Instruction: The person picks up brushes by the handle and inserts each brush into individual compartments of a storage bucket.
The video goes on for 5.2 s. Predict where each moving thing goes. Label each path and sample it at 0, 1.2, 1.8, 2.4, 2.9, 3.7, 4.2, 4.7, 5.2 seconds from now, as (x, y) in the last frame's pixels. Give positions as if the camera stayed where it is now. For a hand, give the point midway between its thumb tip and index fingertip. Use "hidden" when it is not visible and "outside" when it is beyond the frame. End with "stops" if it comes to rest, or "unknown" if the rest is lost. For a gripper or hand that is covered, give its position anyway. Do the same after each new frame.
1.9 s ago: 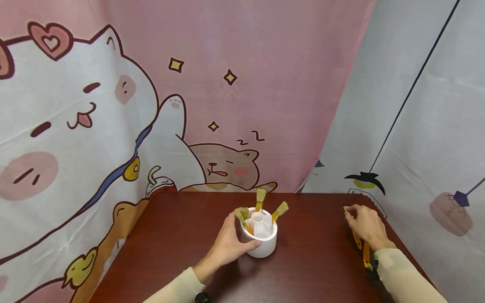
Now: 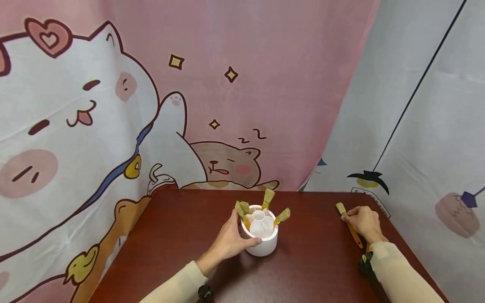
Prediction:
paintbrush with yellow-orange handle: (350, 225) (329, 215) (323, 213) (316, 211) (304, 211) (288, 213) (273, 216) (262, 221) (259, 225)
right hand: (353, 218) (331, 208) (324, 206) (318, 204) (307, 206) (292, 211) (279, 215) (269, 217) (265, 223)

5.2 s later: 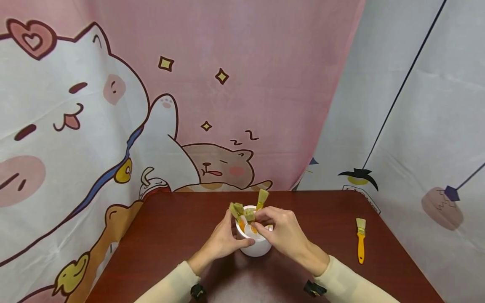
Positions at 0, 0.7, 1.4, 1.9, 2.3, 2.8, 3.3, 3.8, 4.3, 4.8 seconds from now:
paintbrush with yellow-orange handle: (253, 226) (250, 230) (249, 232) (247, 232) (247, 232) (242, 228) stops
right hand: (259, 223) (258, 231) (256, 236) (255, 237) (258, 236) (270, 230) (295, 213) (318, 204) (338, 204) (355, 213)

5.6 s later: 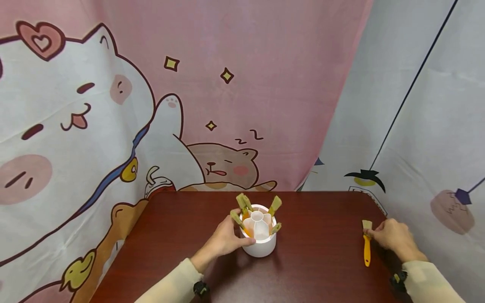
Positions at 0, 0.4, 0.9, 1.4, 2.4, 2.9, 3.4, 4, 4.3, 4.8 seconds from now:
paintbrush with yellow-orange handle: (367, 242) (368, 243) (367, 241) (360, 238) (345, 231) (340, 230) (330, 227) (314, 223) (302, 223) (279, 227)
right hand: (377, 238) (374, 238) (369, 235) (363, 227) (345, 221) (339, 219) (329, 217) (315, 214) (304, 217) (283, 223)

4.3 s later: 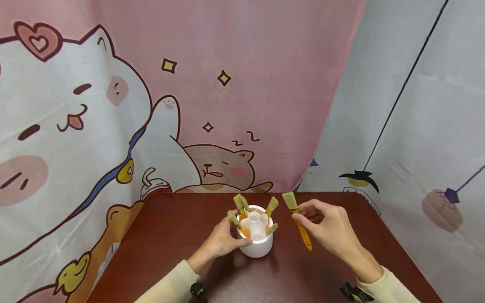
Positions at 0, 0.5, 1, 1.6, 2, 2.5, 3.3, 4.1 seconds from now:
paintbrush with yellow-orange handle: (299, 221) (278, 226) (262, 227) (253, 230) (251, 233) stops
right hand: (301, 216) (280, 222) (267, 226) (258, 230) (256, 234) (257, 237) (260, 241) (272, 230)

